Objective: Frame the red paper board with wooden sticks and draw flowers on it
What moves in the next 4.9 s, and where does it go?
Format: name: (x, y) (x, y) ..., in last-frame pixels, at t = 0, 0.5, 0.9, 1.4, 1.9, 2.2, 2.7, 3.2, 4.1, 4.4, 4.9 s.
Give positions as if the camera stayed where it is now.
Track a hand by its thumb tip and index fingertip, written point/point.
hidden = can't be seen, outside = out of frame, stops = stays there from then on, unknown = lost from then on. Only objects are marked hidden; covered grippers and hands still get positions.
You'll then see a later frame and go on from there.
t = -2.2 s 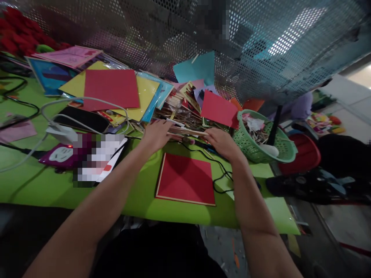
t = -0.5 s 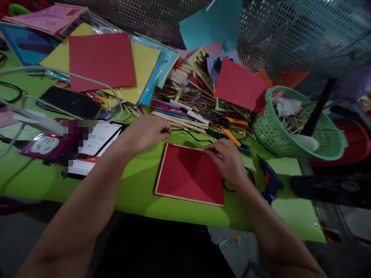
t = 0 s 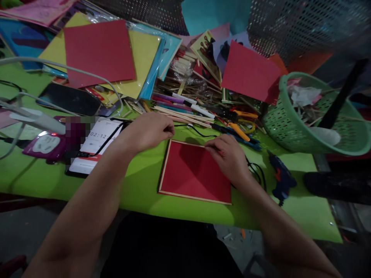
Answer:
thin wooden stick: (190, 144) (193, 144) (201, 144) (201, 144) (200, 143) (200, 144) (206, 140) (211, 136) (197, 132) (180, 124) (172, 122)
left hand: (169, 134)/(170, 136) (173, 138)/(173, 140) (172, 138)/(172, 138) (172, 137)/(171, 138) (173, 137)/(170, 137) (173, 137)/(171, 137) (173, 135)/(172, 137) (185, 130)/(187, 131) (225, 128)/(221, 132) (220, 120)/(214, 125) (217, 108)/(208, 116)
right hand: (208, 146)/(204, 148) (212, 142)/(206, 144) (239, 143)/(234, 144) (234, 149)/(230, 151) (234, 148)/(230, 150) (233, 148)/(230, 150) (242, 143)/(243, 146) (247, 138)/(248, 140) (234, 127)/(234, 129) (243, 112)/(240, 109) (229, 128)/(234, 111)

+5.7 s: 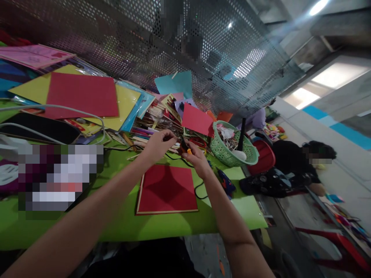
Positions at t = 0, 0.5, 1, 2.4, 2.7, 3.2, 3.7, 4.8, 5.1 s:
thin wooden stick: (152, 150) (152, 151) (151, 153) (180, 153) (171, 165) (169, 167) (172, 165) (170, 167) (169, 166)
orange-handled cutters: (187, 149) (186, 149) (186, 150) hidden (196, 151) stops
right hand: (182, 154)/(179, 142) (181, 154)/(178, 143) (181, 153)/(177, 144) (185, 156)/(183, 159) (190, 166)/(188, 166) (187, 168)/(185, 169) (192, 163)/(190, 163) (189, 168)/(186, 170) (188, 167)/(185, 169)

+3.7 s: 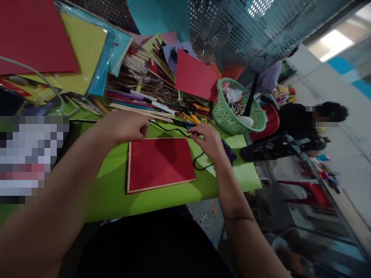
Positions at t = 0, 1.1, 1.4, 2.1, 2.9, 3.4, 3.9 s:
thin wooden stick: (165, 138) (162, 140) (161, 140) (161, 124) hidden hidden hidden
left hand: (139, 139)/(141, 139) (139, 139)/(143, 138) (139, 139)/(143, 138) (133, 130)/(133, 130) (137, 178)/(143, 159) (133, 186)/(146, 161) (133, 185)/(144, 164)
right hand: (189, 134)/(185, 134) (185, 140)/(182, 142) (184, 139)/(181, 141) (186, 131)/(183, 131) (219, 156)/(216, 148) (231, 154)/(231, 162) (232, 156)/(232, 157)

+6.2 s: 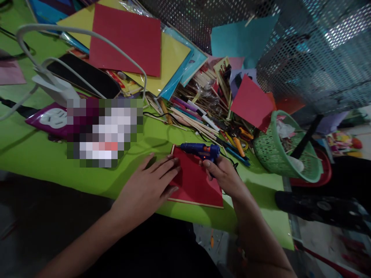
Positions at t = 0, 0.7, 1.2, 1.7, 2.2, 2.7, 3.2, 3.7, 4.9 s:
blue hot glue gun: (201, 150) (203, 150) (203, 151) (204, 150) (203, 150) (205, 151) (205, 151) (206, 152) (209, 154)

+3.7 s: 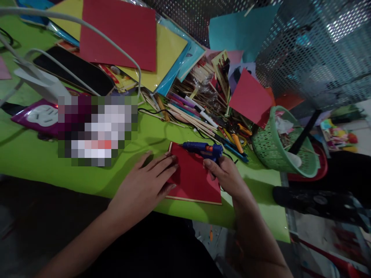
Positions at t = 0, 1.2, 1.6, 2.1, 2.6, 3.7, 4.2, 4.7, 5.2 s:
blue hot glue gun: (204, 149) (207, 151) (209, 152) (209, 151) (206, 151) (209, 153) (209, 153) (210, 154) (213, 155)
right hand: (202, 159)/(203, 166) (205, 160)/(203, 165) (207, 161)/(206, 168) (207, 161)/(204, 165) (205, 161)/(206, 169) (208, 162)/(205, 166) (208, 163)/(205, 165) (210, 163)/(206, 166) (212, 164)/(207, 165)

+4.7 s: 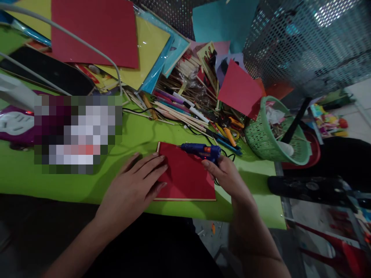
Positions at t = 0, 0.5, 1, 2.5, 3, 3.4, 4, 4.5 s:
blue hot glue gun: (202, 151) (204, 151) (205, 150) (212, 151) (206, 152) (207, 151) stops
right hand: (201, 160)/(199, 162) (203, 160)/(199, 161) (203, 159)/(199, 160) (209, 160)/(208, 166) (205, 161)/(200, 159) stops

